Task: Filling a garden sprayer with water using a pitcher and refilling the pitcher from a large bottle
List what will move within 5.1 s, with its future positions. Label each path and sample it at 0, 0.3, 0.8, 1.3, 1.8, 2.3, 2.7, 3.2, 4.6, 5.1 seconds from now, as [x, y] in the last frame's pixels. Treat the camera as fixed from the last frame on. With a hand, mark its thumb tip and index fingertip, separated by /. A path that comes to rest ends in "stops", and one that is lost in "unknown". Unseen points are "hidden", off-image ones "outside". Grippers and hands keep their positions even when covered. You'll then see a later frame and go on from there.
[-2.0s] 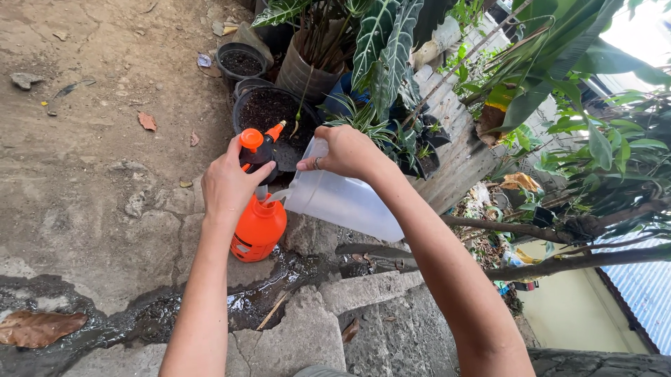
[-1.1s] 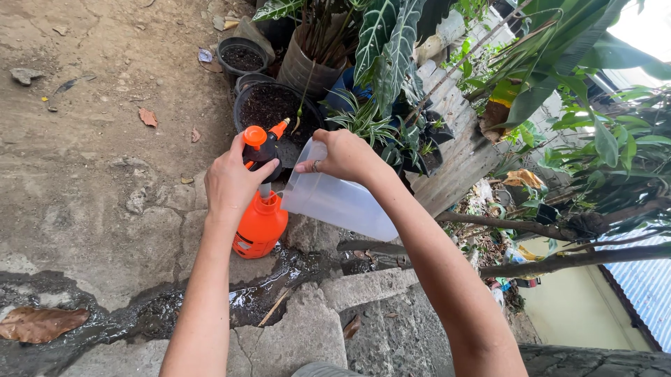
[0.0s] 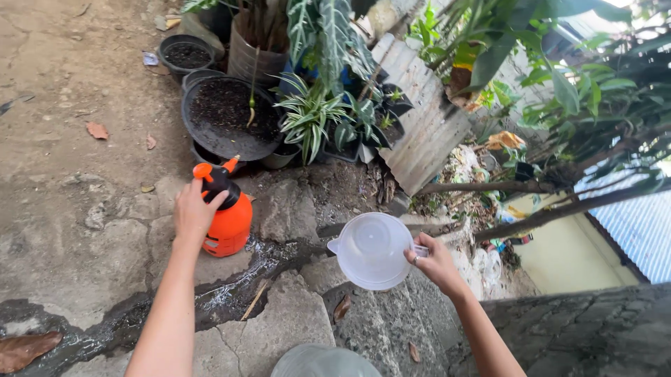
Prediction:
translucent plastic pitcher: [373, 250] [391, 272] [405, 272] [406, 278] [388, 303] [377, 297] [397, 293] [446, 298] [436, 289] [442, 285]
large clear plastic water bottle: [325, 362] [325, 362] [325, 362] [325, 362] outside outside outside [380, 373] [354, 346] [356, 343]
left hand: [226, 194]/[202, 183] [231, 201]/[191, 170] [281, 197]/[261, 169] outside outside outside outside outside/[461, 375] [464, 319]/[447, 318] [466, 318]/[450, 318]
right hand: [401, 255]/[410, 254] [419, 277]/[427, 284] [436, 283]/[426, 289] [434, 288]/[427, 291] [398, 326]/[390, 324] [388, 327]/[385, 322] [401, 329]/[397, 320] [447, 325]/[446, 326] [432, 309]/[430, 309] [441, 308]/[437, 308]

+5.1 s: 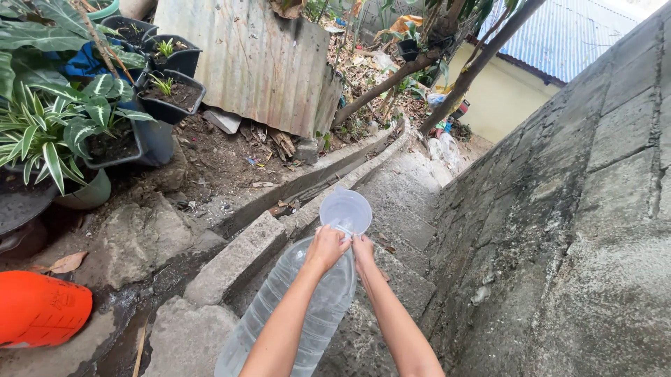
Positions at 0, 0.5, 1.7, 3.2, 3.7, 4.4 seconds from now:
translucent plastic pitcher: [345, 213] [348, 214] [352, 218] [353, 224] stops
right hand: [353, 234]/[352, 236] [352, 237]/[353, 239] [354, 240]/[357, 244] [356, 244]/[359, 246] stops

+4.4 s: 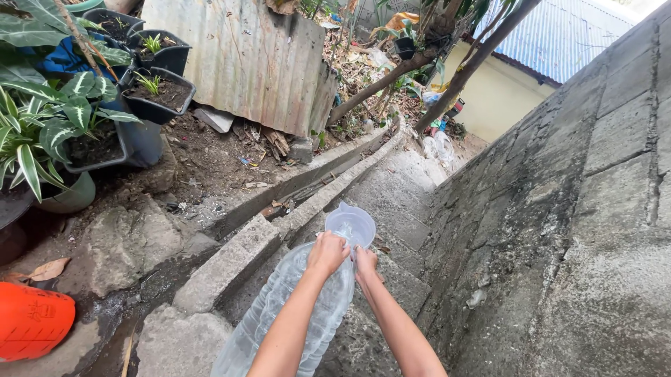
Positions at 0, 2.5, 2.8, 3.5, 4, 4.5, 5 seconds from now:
translucent plastic pitcher: [349, 227] [117, 287] [9, 307] outside outside outside outside
right hand: [355, 247]/[356, 251] [130, 263]/[151, 264] [15, 289]/[61, 280] outside outside outside outside

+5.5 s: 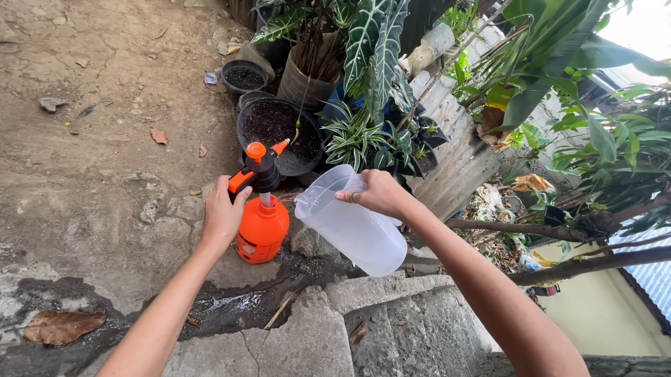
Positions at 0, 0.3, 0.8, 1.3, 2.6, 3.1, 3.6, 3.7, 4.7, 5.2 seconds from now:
translucent plastic pitcher: [351, 222] [352, 220] [351, 218] [351, 215] [354, 209] [355, 206] [353, 204] [352, 204] [347, 202] [340, 201]
right hand: [335, 197]/[360, 195] [335, 193]/[360, 192] [332, 188]/[357, 187] [329, 185]/[355, 185] [326, 180]/[354, 177] [323, 178]/[350, 176] [321, 174]/[348, 171] [319, 174]/[346, 171] [308, 175]/[335, 168] [302, 176]/[326, 166]

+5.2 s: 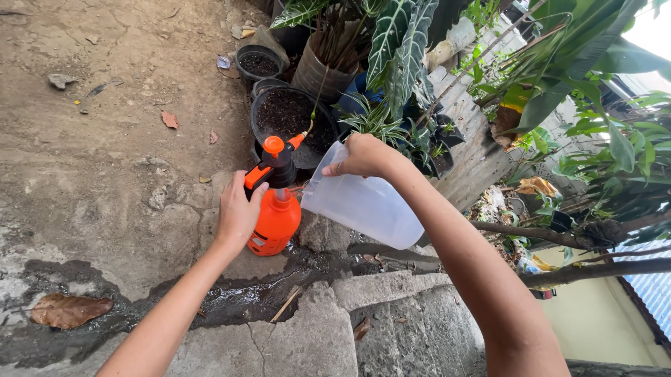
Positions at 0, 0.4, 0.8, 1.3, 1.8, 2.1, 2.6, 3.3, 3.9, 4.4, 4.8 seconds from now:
translucent plastic pitcher: [362, 201] [353, 201] [343, 200] [334, 198] [330, 200] [331, 200] [374, 223] [404, 282] [408, 279] [416, 275] [415, 321]
black and orange sprayer pump head: [278, 164] [278, 165] [276, 166] [272, 165] [274, 167] [273, 166] [286, 186] [280, 191] [285, 196] [276, 188] [283, 190]
left hand: [266, 184]/[251, 180] [264, 184]/[250, 180] [263, 184]/[249, 180] [262, 183]/[249, 181] [263, 186]/[249, 183] [264, 186]/[250, 184] [275, 201]/[261, 195] [251, 193]/[247, 178] [297, 183]/[288, 166] [266, 218]/[259, 218] [301, 165]/[277, 169]
right hand: [325, 173]/[349, 164] [317, 175]/[339, 165] [306, 176]/[329, 166] [296, 174]/[317, 161] [292, 174]/[313, 163] [291, 175]/[312, 164] [391, 244]/[401, 231] [413, 309]/[421, 304] [413, 306]/[423, 306] [420, 304]/[429, 304] [426, 355]/[428, 345]

